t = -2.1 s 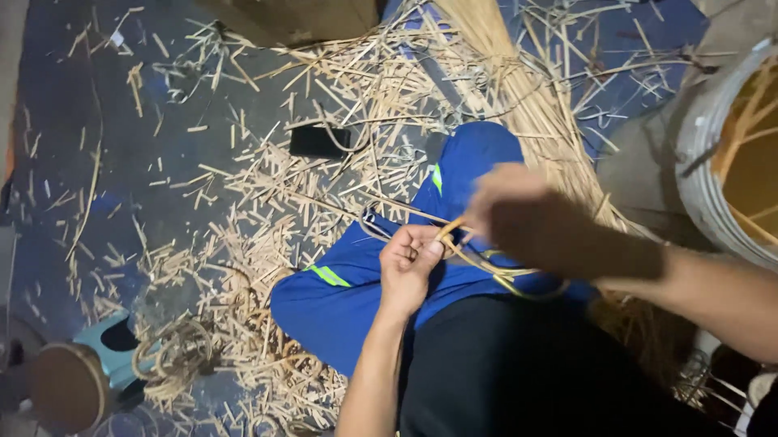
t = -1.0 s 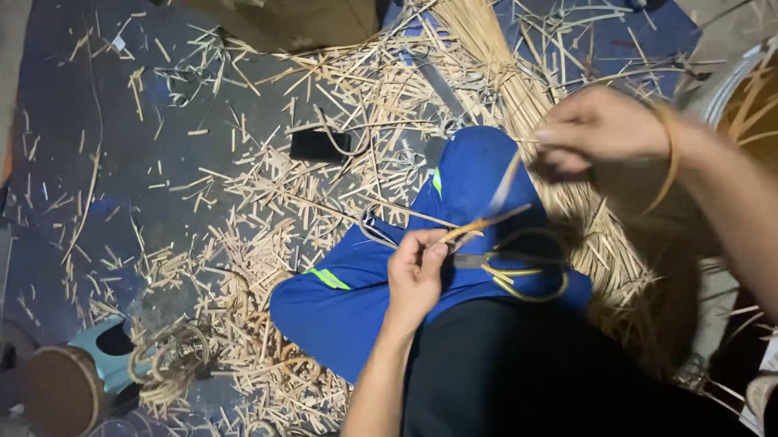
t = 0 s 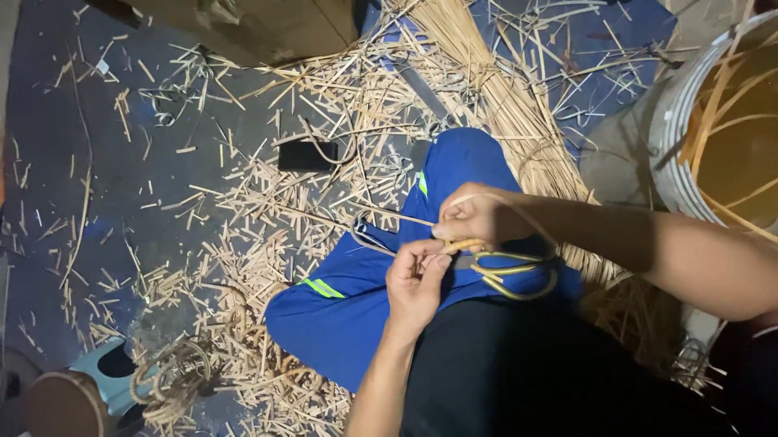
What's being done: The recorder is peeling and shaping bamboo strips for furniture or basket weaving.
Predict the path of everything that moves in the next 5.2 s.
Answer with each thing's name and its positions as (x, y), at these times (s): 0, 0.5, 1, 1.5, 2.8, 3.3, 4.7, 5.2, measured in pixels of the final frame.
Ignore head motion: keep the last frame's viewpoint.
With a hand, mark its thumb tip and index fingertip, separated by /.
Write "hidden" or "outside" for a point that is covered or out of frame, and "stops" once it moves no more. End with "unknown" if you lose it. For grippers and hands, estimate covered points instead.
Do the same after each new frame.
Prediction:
U-shaped bamboo handle: (446, 249) (448, 237) (446, 244) (443, 238) (434, 218) (428, 219) (444, 217) (455, 216)
long thin bamboo binding strip: (517, 209) (486, 147) (483, 300) (439, 207) (512, 223) (513, 349) (454, 231) (476, 336)
left hand: (447, 257)/(442, 249) (445, 240)/(448, 229) (457, 247)/(456, 242) (447, 237)/(448, 227) (432, 227)/(431, 218) (427, 226)/(425, 219) (443, 223)/(445, 216) (453, 226)/(452, 218)
right hand: (438, 233)/(453, 245) (524, 121)/(540, 116) (471, 249)/(457, 244) (454, 213)/(468, 220) (531, 132)/(530, 115) (502, 294)/(483, 279) (480, 245)/(478, 229) (495, 281)/(492, 285)

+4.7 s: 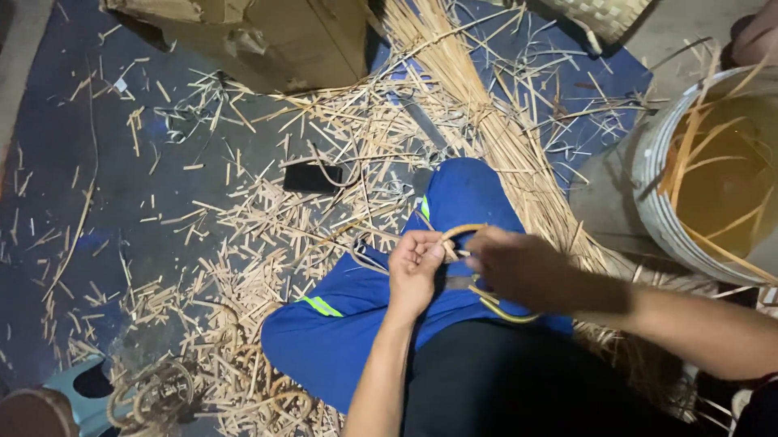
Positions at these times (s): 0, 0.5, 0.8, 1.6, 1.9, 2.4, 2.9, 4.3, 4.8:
U-shaped bamboo handle: (442, 239) (453, 239) (458, 262) (465, 244) (464, 248) (472, 257) (452, 245) (464, 239) (443, 254)
long thin bamboo binding strip: (452, 252) (471, 358) (549, 350) (590, 213) (594, 228) (588, 236) (520, 182) (480, 276) hidden
left hand: (442, 245)/(443, 239) (451, 248)/(449, 241) (459, 262)/(456, 263) (464, 253)/(462, 239) (462, 255)/(461, 241) (473, 261)/(463, 254) (449, 250)/(449, 246) (462, 256)/(456, 243) unknown
right hand: (477, 266)/(475, 251) (495, 294)/(491, 299) (470, 268)/(470, 260) (453, 225)/(471, 232) (450, 226)/(464, 231) (454, 237)/(471, 243) (519, 161)/(512, 177) (466, 251)/(472, 250) unknown

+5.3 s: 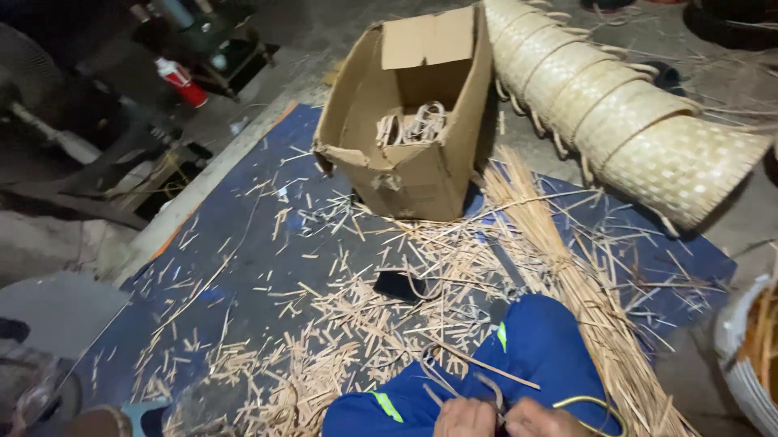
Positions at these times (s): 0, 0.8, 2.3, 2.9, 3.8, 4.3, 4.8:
U-shaped bamboo handle: (498, 410) (474, 385) (460, 394) (439, 389) (436, 395) (441, 405) (451, 412)
long thin bamboo binding strip: hidden (483, 387) (457, 354) (466, 421) (467, 424) (451, 423) (454, 381)
left hand: (490, 404)/(481, 413) (466, 389)/(472, 379) (459, 398)/(456, 387) (437, 397)/(439, 384) (433, 400)/(435, 390) (440, 407)/(443, 401) (449, 415)/(450, 407)
right hand: (516, 428)/(517, 423) (494, 386)/(479, 394) (455, 364)/(467, 369) outside/(471, 429) (482, 435)/outside outside (463, 368)/(463, 374)

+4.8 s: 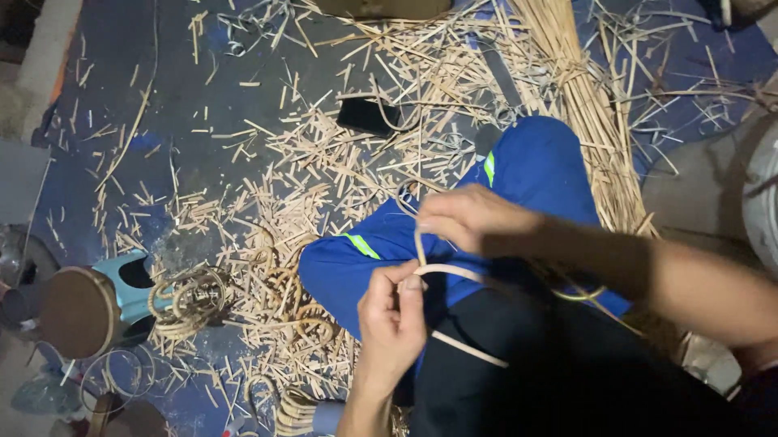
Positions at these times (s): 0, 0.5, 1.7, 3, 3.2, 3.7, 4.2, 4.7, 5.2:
U-shaped bamboo handle: (416, 274) (411, 275) (408, 288) (411, 277) (404, 274) (431, 277) (428, 270) (428, 268) (429, 257)
long thin bamboo binding strip: (419, 240) (434, 294) hidden (429, 274) (426, 287) (443, 261) (438, 278) (445, 271) (441, 270)
left hand: (414, 278)/(415, 269) (402, 279)/(411, 270) (404, 287)/(411, 275) (406, 282)/(410, 271) (398, 280)/(402, 269) (430, 282)/(436, 273) (424, 276)/(427, 268) (422, 274)/(428, 265) (421, 265)/(427, 253)
right hand: (429, 226)/(429, 231) (457, 311)/(441, 304) (440, 315)/(422, 303) (447, 275)/(445, 272) (442, 308)/(433, 311) (446, 256)/(449, 271) (475, 312)/(452, 284) (458, 276)/(461, 281) (457, 310)/(460, 293)

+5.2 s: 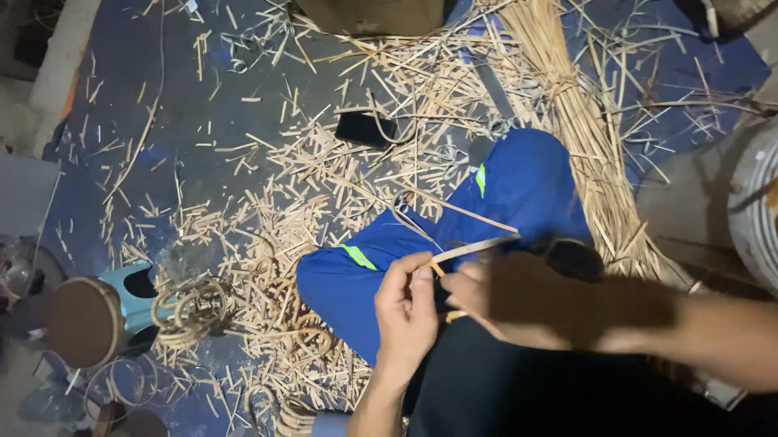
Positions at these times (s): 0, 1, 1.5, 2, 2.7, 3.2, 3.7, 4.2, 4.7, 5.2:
U-shaped bamboo handle: (432, 262) (445, 285) (483, 294) (473, 287) (467, 291) (463, 298) (468, 299) (484, 303) stops
long thin bamboo binding strip: (442, 274) (447, 247) (480, 221) (628, 93) (443, 241) (440, 244) (457, 239) (478, 215) (471, 231) (471, 241)
left hand: (423, 269)/(430, 258) (440, 287)/(450, 277) (477, 299)/(481, 291) (468, 289)/(471, 280) (467, 286)/(472, 282) (461, 298)/(462, 291) (461, 301)/(462, 295) (474, 305)/(479, 297) stops
right hand: (458, 314)/(461, 298) (474, 250)/(448, 234) (479, 217)/(477, 222) outside (474, 300)/(476, 299) (477, 305)/(489, 313) (506, 269)/(493, 265) (481, 289)/(475, 290) (479, 300)/(495, 310) (502, 324)/(485, 295)

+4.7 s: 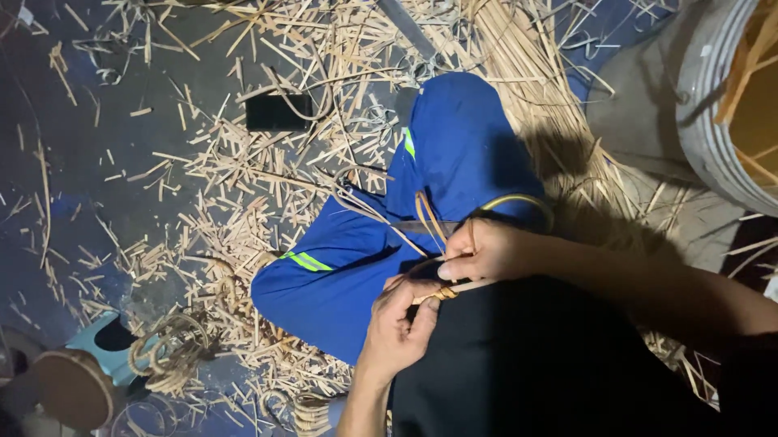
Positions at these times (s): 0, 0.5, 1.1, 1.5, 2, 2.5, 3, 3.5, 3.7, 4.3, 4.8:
U-shaped bamboo handle: (445, 293) (445, 289) (440, 289) (447, 285) (451, 291) (451, 294) (425, 293) (437, 284) (434, 283) (443, 295) (443, 292)
long thin bamboo binding strip: (421, 200) (420, 217) (431, 200) (445, 180) (448, 185) (427, 200) (447, 186) (420, 359) (403, 358) (408, 374) (405, 376)
right hand: (446, 276)/(466, 281) (472, 302)/(449, 273) (457, 299)/(453, 287) (497, 246)/(496, 245) (496, 259)/(502, 261) (462, 289)/(459, 283) (449, 334)/(435, 322) (419, 353)/(404, 336) (429, 327)/(416, 309) (455, 284)/(449, 281) (450, 313)/(451, 279)

